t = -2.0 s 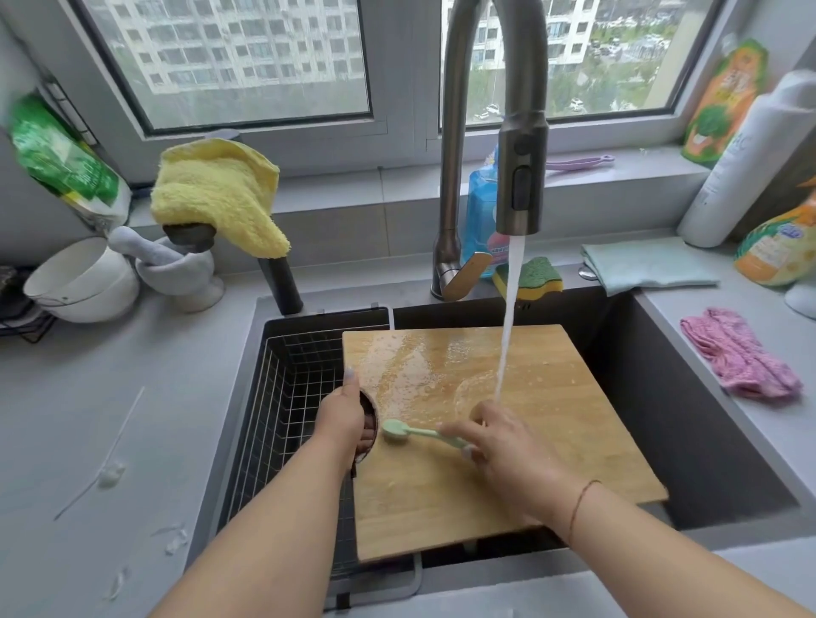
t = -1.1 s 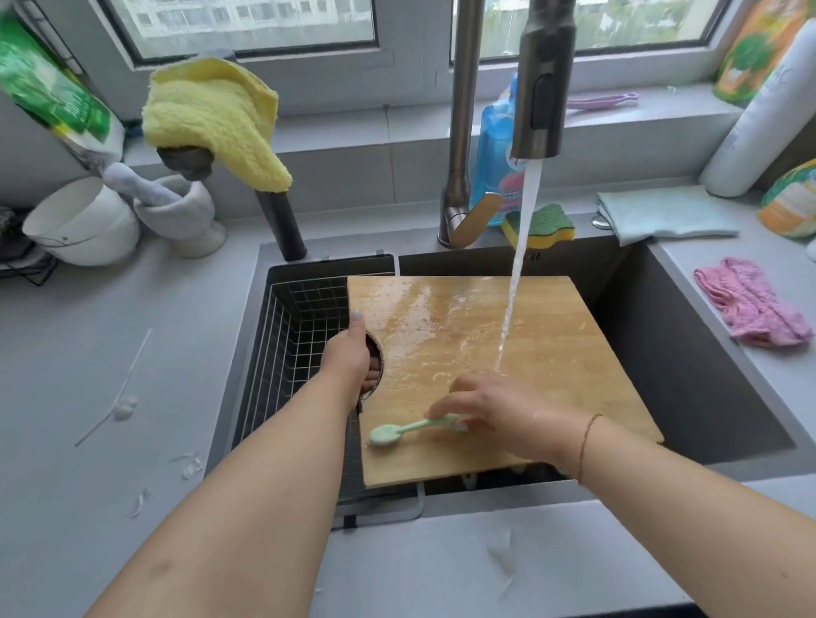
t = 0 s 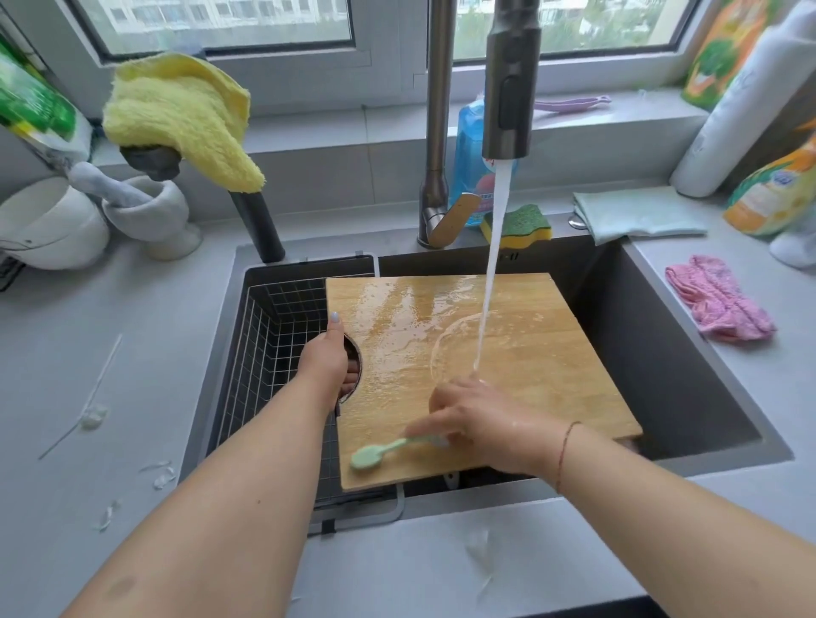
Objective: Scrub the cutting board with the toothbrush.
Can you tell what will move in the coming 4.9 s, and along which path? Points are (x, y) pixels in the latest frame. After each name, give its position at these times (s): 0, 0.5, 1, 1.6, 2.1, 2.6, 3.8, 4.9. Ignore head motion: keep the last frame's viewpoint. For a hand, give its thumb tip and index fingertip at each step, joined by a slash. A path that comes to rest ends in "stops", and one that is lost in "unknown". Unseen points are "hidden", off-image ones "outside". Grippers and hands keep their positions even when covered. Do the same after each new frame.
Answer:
light green toothbrush: (404, 443) (469, 446) (510, 402) (490, 364) (507, 339) (484, 311) (467, 300) (524, 346)
left hand: (334, 310)/(340, 333) (335, 311)/(344, 334) (335, 310)/(342, 335) (336, 311)/(346, 345) (336, 311)/(343, 347) (334, 313)/(340, 347) (333, 315)/(349, 351) (336, 311)/(346, 341)
right hand: (434, 431)/(395, 422) (494, 440)/(457, 435) (535, 404)/(500, 393) (509, 381)/(488, 347) (517, 352)/(507, 327) (493, 315)/(476, 309) (464, 298)/(458, 309) (535, 371)/(531, 335)

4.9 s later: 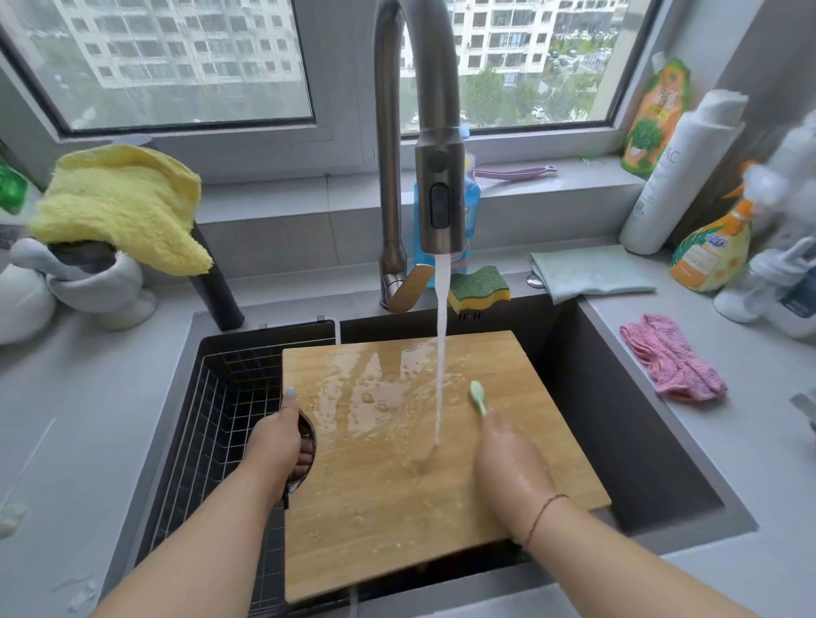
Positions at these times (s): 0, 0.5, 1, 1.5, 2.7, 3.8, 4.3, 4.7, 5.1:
wooden cutting board: (421, 446) (422, 445) (421, 447) (423, 445) (422, 448) (425, 422) (459, 409) (509, 395) (505, 417)
light green toothbrush: (486, 415) (461, 408) (400, 441) (431, 405) (507, 385) (575, 376) (608, 339) (657, 317) (652, 358)
left hand: (290, 386)/(303, 415) (289, 388)/(303, 424) (290, 386)/(311, 423) (287, 388)/(304, 422) (288, 387)/(303, 418) (276, 364)/(290, 403) (309, 368)/(325, 399) (356, 363)/(357, 398) (357, 368)/(353, 400)
right hand: (497, 443)/(493, 402) (463, 430)/(459, 425) (418, 465)/(411, 425) (445, 426)/(439, 420) (507, 386)/(509, 394) (551, 362)/(562, 378) (579, 326)/(597, 344) (624, 306)/(641, 330) (622, 344)/(636, 358)

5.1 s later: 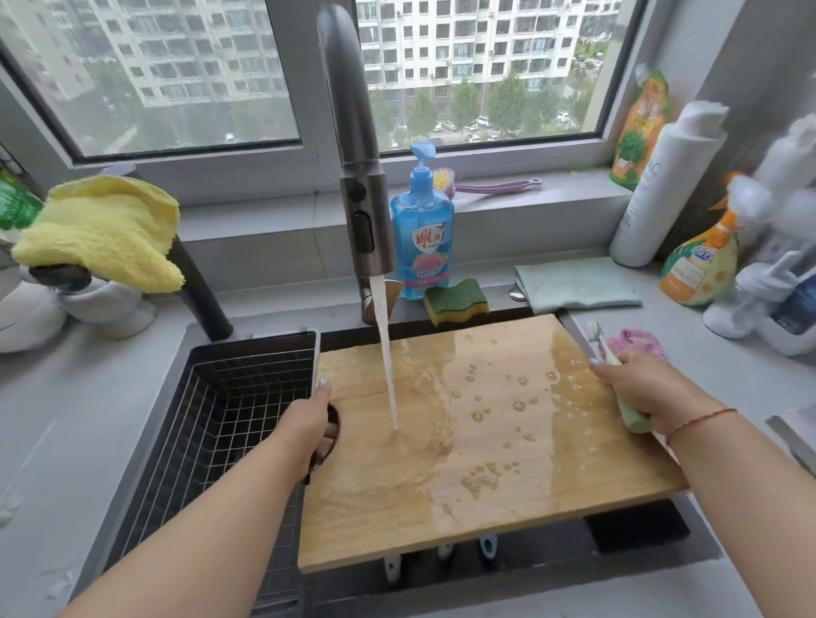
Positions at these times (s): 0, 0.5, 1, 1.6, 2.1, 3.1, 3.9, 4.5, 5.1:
wooden cutting board: (468, 431) (427, 427) (411, 419) (405, 422) (413, 425) (401, 398) (399, 365) (392, 373) (432, 364)
light green toothbrush: (617, 375) (573, 403) (538, 393) (538, 389) (550, 398) (564, 399) (574, 383) (562, 370) (583, 385)
left hand: (327, 379)/(327, 410) (299, 357)/(313, 404) (274, 347)/(305, 403) (271, 354)/(295, 388) (269, 347)/(297, 379) (238, 311)/(282, 339) (187, 288)/(231, 312) (219, 325)/(238, 318) (239, 281)/(301, 317)
right hand: (588, 360)/(602, 375) (548, 391)/(562, 407) (504, 378)/(524, 398) (513, 378)/(524, 396) (520, 380)/(533, 403) (546, 345)/(538, 387) (604, 332)/(560, 364) (564, 309)/(545, 348) (599, 331)/(565, 358)

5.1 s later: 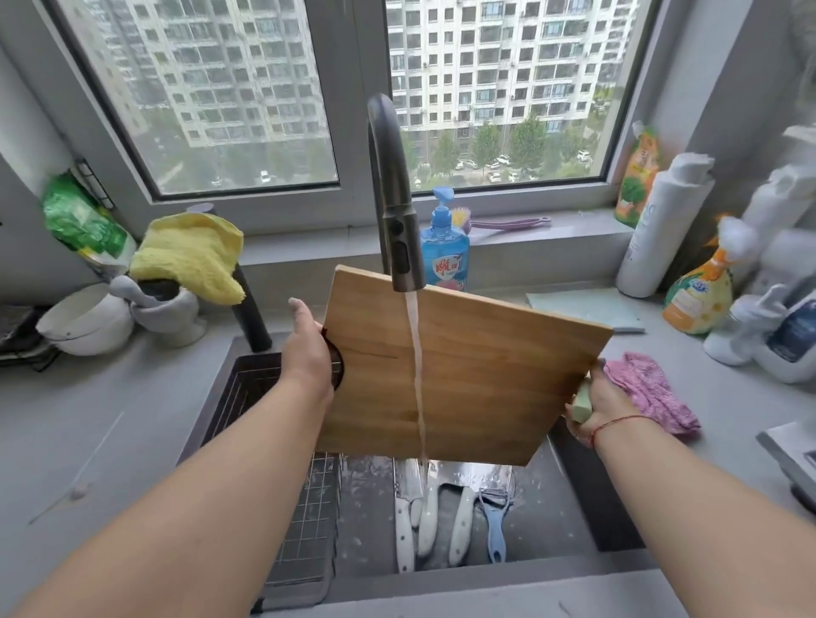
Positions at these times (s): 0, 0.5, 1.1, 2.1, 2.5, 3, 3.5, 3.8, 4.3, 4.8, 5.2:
wooden cutting board: (446, 372) (480, 393) (473, 397) (472, 417) (449, 416) (423, 433) (414, 451) (413, 454) (419, 445) stops
light green toothbrush: (583, 399) (614, 388) (615, 403) (643, 431) (596, 423) (561, 432) (541, 448) (534, 452) (400, 466) (370, 456) (355, 469)
left hand: (293, 295)/(339, 327) (333, 339)/(364, 359) (349, 386)/(364, 373) (357, 397)/(378, 405) (331, 386)/(355, 396) (313, 442)/(306, 405) (290, 432)/(302, 445) (292, 432)/(308, 453) (295, 433)/(313, 458) (291, 436)/(310, 459) (292, 435)/(307, 463)
right hand: (597, 350)/(566, 374) (624, 335)/(596, 354) (606, 354)/(595, 355) (617, 410)/(606, 416) (568, 404)/(573, 427) (531, 423)/(540, 440) (516, 436)/(521, 450) (516, 439)/(522, 456) (412, 477)/(411, 470) (381, 464)/(374, 434) (371, 478)/(360, 449)

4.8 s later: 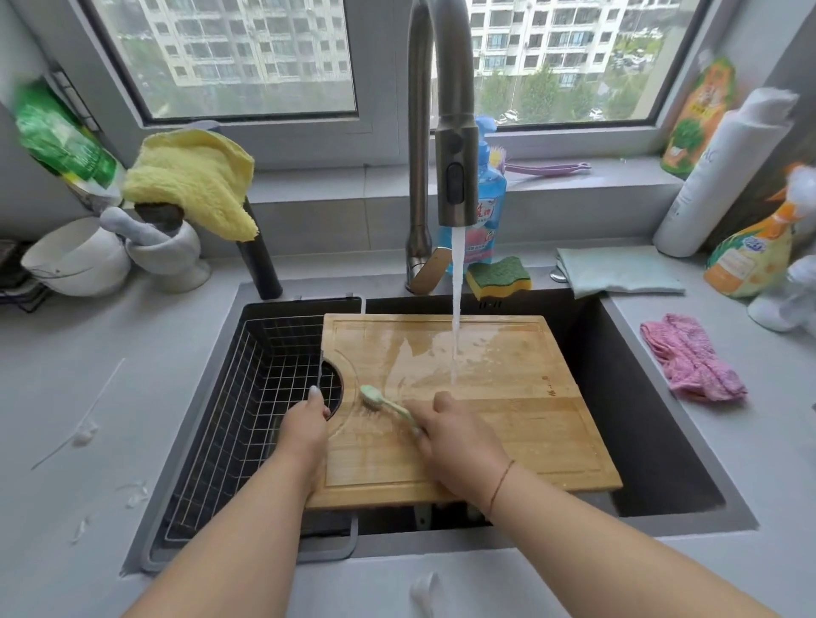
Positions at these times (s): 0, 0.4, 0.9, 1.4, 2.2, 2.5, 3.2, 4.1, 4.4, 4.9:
light green toothbrush: (398, 410) (383, 423) (381, 402) (387, 355) (348, 343) (377, 353) (376, 426) (393, 448) (409, 442) (505, 385)
right hand: (411, 419)/(401, 388) (402, 433)/(387, 402) (397, 419)/(387, 397) (396, 367)/(391, 354) (360, 355)/(358, 349) (381, 363)/(378, 359) (393, 438)/(386, 436) (415, 452)/(393, 436) (432, 449)/(413, 433) (516, 392)/(510, 393)

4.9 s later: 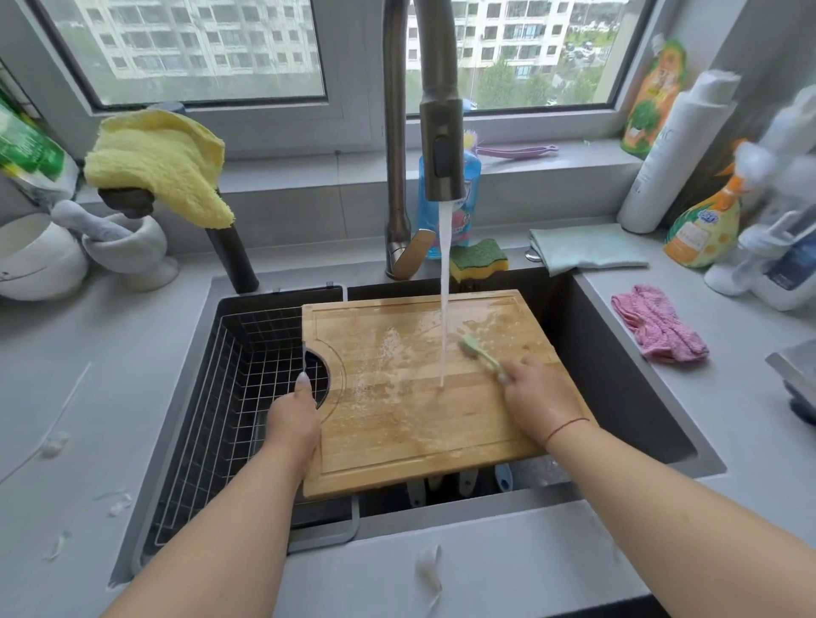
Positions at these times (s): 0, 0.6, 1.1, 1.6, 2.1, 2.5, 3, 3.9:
light green toothbrush: (491, 362) (519, 355) (460, 339) (486, 322) (531, 342) (487, 352) (517, 362) (511, 363)
left hand: (301, 373)/(312, 406) (303, 372)/(313, 407) (306, 372)/(311, 405) (306, 371)/(313, 406) (311, 367)/(310, 408) (336, 372)/(317, 411) stops
right hand: (502, 367)/(495, 369) (525, 361)/(518, 372) (467, 351)/(464, 341) (496, 330)/(488, 320) (536, 349)/(531, 334) (488, 356)/(486, 344) (525, 369)/(521, 355) (522, 367)/(517, 356)

